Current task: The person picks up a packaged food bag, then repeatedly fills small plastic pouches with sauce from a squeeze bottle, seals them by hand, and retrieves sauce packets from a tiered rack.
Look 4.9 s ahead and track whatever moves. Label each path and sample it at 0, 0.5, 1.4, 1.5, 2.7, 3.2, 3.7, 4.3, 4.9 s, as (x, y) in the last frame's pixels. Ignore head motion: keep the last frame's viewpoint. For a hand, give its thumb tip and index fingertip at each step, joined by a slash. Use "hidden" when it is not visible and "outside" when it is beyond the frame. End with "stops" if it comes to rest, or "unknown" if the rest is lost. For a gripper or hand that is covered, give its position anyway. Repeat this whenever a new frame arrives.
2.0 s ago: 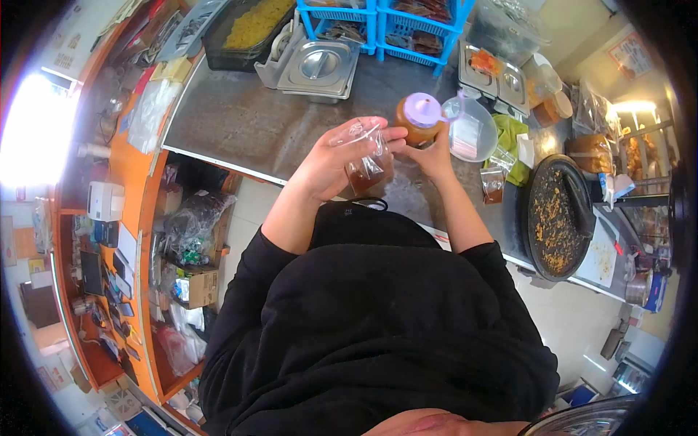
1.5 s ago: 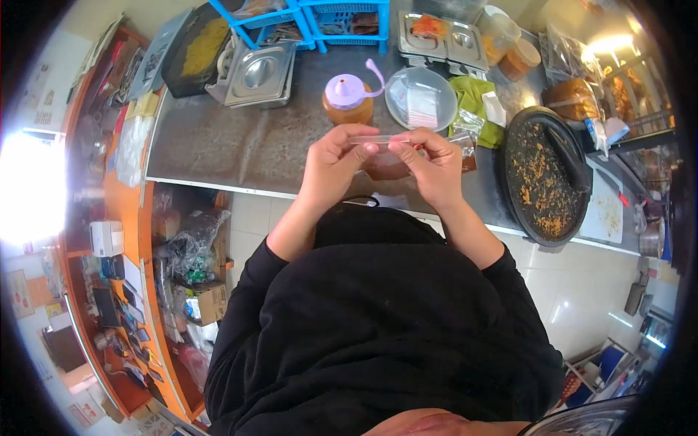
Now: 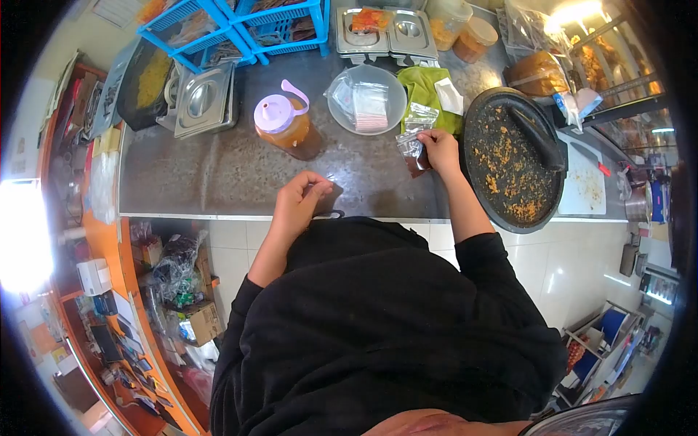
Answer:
sauce squeeze bottle with purple cap: (287, 126) (287, 126) (287, 126) (287, 126) (287, 126) (287, 126) (287, 126) (282, 122) (268, 113)
small clear zip pouch: (414, 154) (417, 140) (420, 128) stops
small clear zip pouch: hidden hidden hidden hidden (323, 189) (318, 197) (298, 201) (255, 208) (249, 206)
left hand: (325, 184)/(325, 184) (314, 183)/(316, 182) (320, 189)/(322, 188) (321, 190)/(323, 189) (318, 184)/(318, 195) (317, 195)/(317, 200) (301, 199)/(304, 185) (278, 204)/(259, 185) (266, 201)/(240, 190)
right hand: (420, 136)/(422, 135) (424, 129)/(431, 121) (433, 118)/(438, 122) (433, 121)/(443, 119) (326, 190)/(328, 177) (322, 190)/(320, 181) (307, 214)/(310, 209) (276, 154)/(292, 111) (285, 108)/(254, 118)

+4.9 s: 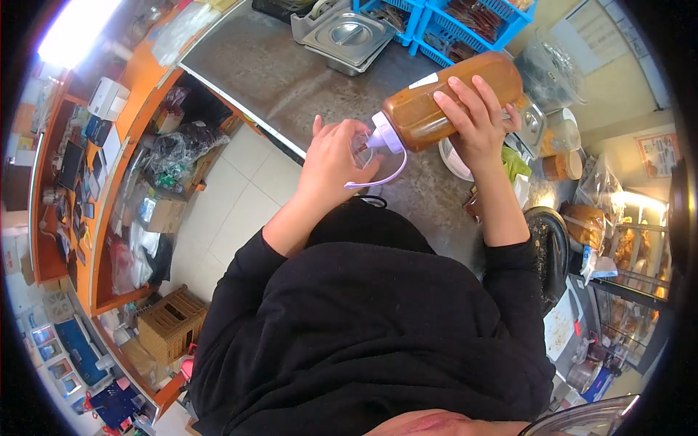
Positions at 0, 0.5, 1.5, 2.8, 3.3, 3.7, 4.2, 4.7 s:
sauce squeeze bottle with purple cap: (447, 102) (459, 95) (422, 123) stops
small clear zip pouch: (361, 150) (369, 151) (376, 147) (462, 200) (479, 205) stops
small clear zip pouch: hidden hidden hidden hidden hidden (470, 153) (431, 170) (409, 173)
left hand: (376, 158)/(364, 132) (379, 161)/(370, 137) (381, 132)/(398, 107) (454, 188)/(455, 186) (433, 193)/(439, 182) (401, 181)/(405, 171) (405, 178)/(405, 183) (404, 179)/(397, 187)
right hand: (453, 109)/(437, 96) (458, 107)/(439, 95) (418, 135)/(454, 123) (470, 201)/(472, 198) (486, 210)/(485, 208) (472, 164)/(474, 161) (427, 185)/(433, 177) (410, 186)/(407, 179)

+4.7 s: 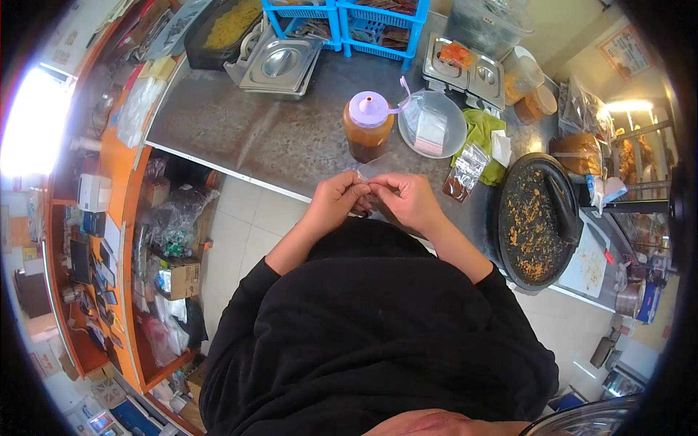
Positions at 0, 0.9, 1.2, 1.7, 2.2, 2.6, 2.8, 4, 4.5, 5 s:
sauce squeeze bottle with purple cap: (368, 125) (368, 125) (366, 119) (372, 104) (371, 89) (376, 99) (364, 121) (372, 124) stops
small clear zip pouch: (371, 178) (335, 202) (313, 189) (309, 182) (316, 183) (312, 182) (307, 178) (395, 195) (436, 200) (462, 185)
left hand: (367, 185)/(364, 194) (354, 216)/(357, 187) (336, 189)/(333, 165) (340, 187)/(321, 172) (346, 188)/(327, 175) (343, 183)/(322, 176) (335, 176)/(314, 167) (384, 180)/(386, 175) (421, 188)/(420, 184) (388, 179)/(388, 179)
right hand: (375, 190)/(370, 184) (357, 189)/(363, 155) (350, 149)/(375, 107) (383, 106)/(359, 102) (376, 103)/(351, 105) (383, 102)/(360, 98) (372, 131)/(364, 100) (403, 182)/(402, 175) (440, 199)/(439, 193) (472, 182)/(472, 177)

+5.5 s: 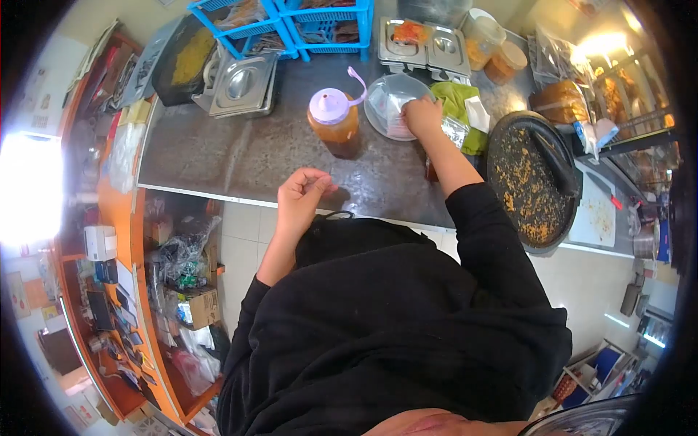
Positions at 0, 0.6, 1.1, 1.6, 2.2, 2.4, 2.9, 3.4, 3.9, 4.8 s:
sauce squeeze bottle with purple cap: (335, 122) (335, 122) (335, 122) (335, 122) (336, 120) (327, 130) (326, 98) (321, 91) (317, 136) (333, 123)
small clear zip pouch: (399, 118) (342, 168) (335, 175) (321, 195) (291, 195) (276, 201) (282, 195) (293, 196) (273, 192) (340, 177)
left hand: (325, 178)/(325, 176) (347, 174)/(344, 181) (346, 183)/(342, 190) (317, 185)/(312, 186) (320, 192)/(315, 173) (310, 197)/(301, 179) (312, 193)/(299, 177) (321, 193)/(306, 185) (300, 184)/(280, 174) (323, 169)/(325, 156)
right hand: (409, 116)/(407, 116) (352, 173)/(356, 157) (349, 186)/(346, 179) (338, 209)/(338, 203) (329, 147)/(352, 101) (325, 153)/(331, 110) (332, 113)/(306, 115) (328, 108)/(300, 116) (330, 142)/(316, 113) (353, 164)/(350, 161)

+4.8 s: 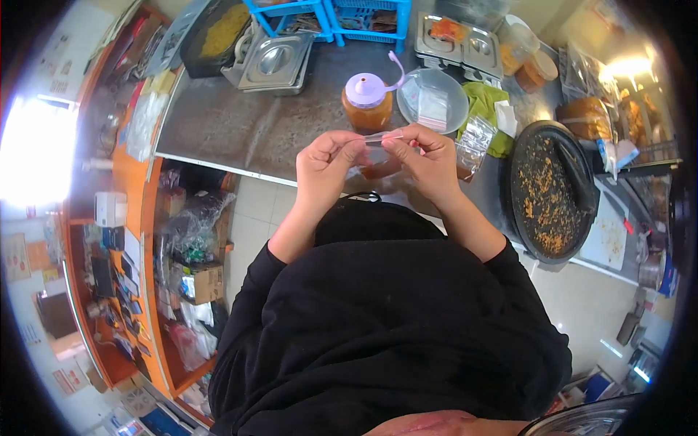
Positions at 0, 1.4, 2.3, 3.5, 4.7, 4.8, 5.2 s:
sauce squeeze bottle with purple cap: (368, 106) (368, 106) (368, 106) (368, 106) (370, 67) stops
small clear zip pouch: (377, 156) (464, 162) (453, 167) stops
small clear zip pouch: hidden hidden (381, 149) (360, 188) (313, 164) stops
left hand: (357, 148)/(360, 135) (356, 142)/(363, 147) (377, 161)/(373, 168) (375, 201)/(381, 169) (346, 167)/(297, 112) stops
right hand: (388, 146)/(385, 143) (479, 142)/(482, 142) (382, 163)/(386, 152) (364, 194)/(363, 185) (377, 83)/(352, 82) (376, 83)/(351, 86) (377, 79)/(354, 79)

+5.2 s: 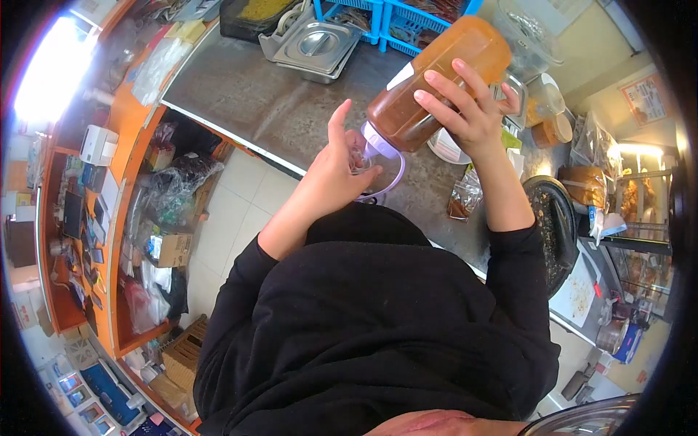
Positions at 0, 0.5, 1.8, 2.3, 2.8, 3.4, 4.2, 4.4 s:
sauce squeeze bottle with purple cap: (437, 86) (405, 110) (410, 120) stops
small clear zip pouch: (359, 159) (346, 142) (479, 204) (459, 231) (477, 199) stops
small clear zip pouch: hidden hidden hidden hidden hidden (452, 137) (406, 165) (409, 164)
left hand: (375, 170)/(346, 104) (368, 143)/(331, 92) (441, 186)/(441, 182) (430, 209)/(431, 204) (418, 188)/(420, 178) (397, 176)/(399, 166) (403, 177)/(396, 181) (400, 176)/(398, 181)
right hand: (437, 99)/(419, 92) (390, 133)/(420, 95) (449, 192)/(450, 191) (458, 221)/(456, 220) (478, 198)/(480, 195) (454, 144)/(455, 144) (407, 182)/(407, 176) (408, 181)/(407, 174)

